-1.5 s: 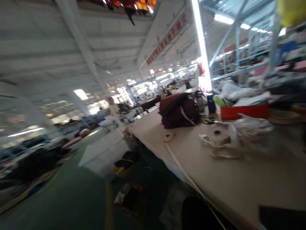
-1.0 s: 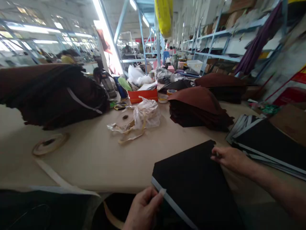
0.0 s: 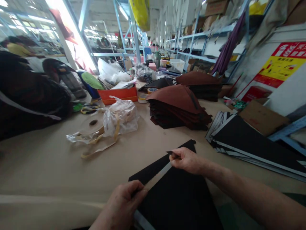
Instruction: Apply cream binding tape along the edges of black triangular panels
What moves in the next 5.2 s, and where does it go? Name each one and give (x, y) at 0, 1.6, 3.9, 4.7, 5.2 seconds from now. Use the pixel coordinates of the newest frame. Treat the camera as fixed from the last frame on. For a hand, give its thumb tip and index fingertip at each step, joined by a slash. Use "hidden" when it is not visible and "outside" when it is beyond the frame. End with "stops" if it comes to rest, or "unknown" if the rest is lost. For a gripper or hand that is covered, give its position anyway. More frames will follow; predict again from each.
cream binding tape strip: (155, 180) (160, 167) (100, 203) (89, 208) (83, 209)
small yellow-handled knife: (173, 154) (195, 135) (195, 139) (135, 194) (129, 165)
left hand: (145, 190)/(141, 202) (141, 167)/(131, 178) unknown
right hand: (173, 164)/(176, 164) (195, 142)/(195, 142) (191, 145)/(194, 144) (135, 184)/(128, 186) (130, 170)/(133, 177)

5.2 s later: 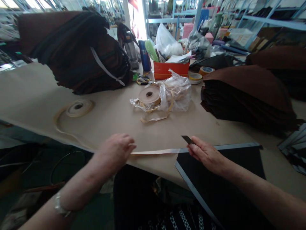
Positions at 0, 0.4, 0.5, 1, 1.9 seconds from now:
cream binding tape strip: (134, 154) (131, 155) (130, 155) (108, 173) (164, 172)
small yellow-handled knife: (188, 140) (187, 163) (186, 164) (185, 166) (185, 167)
right hand: (190, 145)/(190, 152) (183, 155)/(180, 141) (183, 156)/(179, 143) (185, 157)/(178, 147) (184, 157)/(179, 144)

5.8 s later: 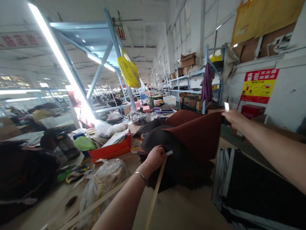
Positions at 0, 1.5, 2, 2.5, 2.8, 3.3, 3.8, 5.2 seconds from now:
black triangular panel: (194, 137) outside outside stops
cream binding tape strip: (158, 184) hidden outside outside outside outside outside outside
small yellow-handled knife: (227, 108) (151, 191) outside outside outside outside outside outside
right hand: (223, 110)/(223, 113) (150, 197)/(148, 185) outside outside outside outside outside outside

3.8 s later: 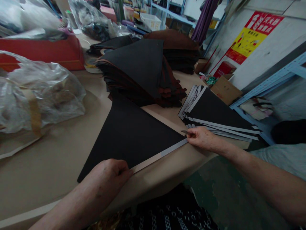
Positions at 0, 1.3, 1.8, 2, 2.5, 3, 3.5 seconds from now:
cream binding tape strip: (157, 157) (55, 222) (58, 217) outside outside outside outside
small yellow-handled knife: (187, 132) (177, 128) (180, 126) (180, 126) (125, 200) (104, 198) (88, 204)
left hand: (130, 171)/(121, 184) outside unknown
right hand: (190, 139)/(192, 141) (168, 136)/(174, 136) (171, 134)/(175, 135) (171, 134)/(175, 134) (129, 186)/(118, 189) (93, 211)/(84, 201) (93, 204)/(91, 210)

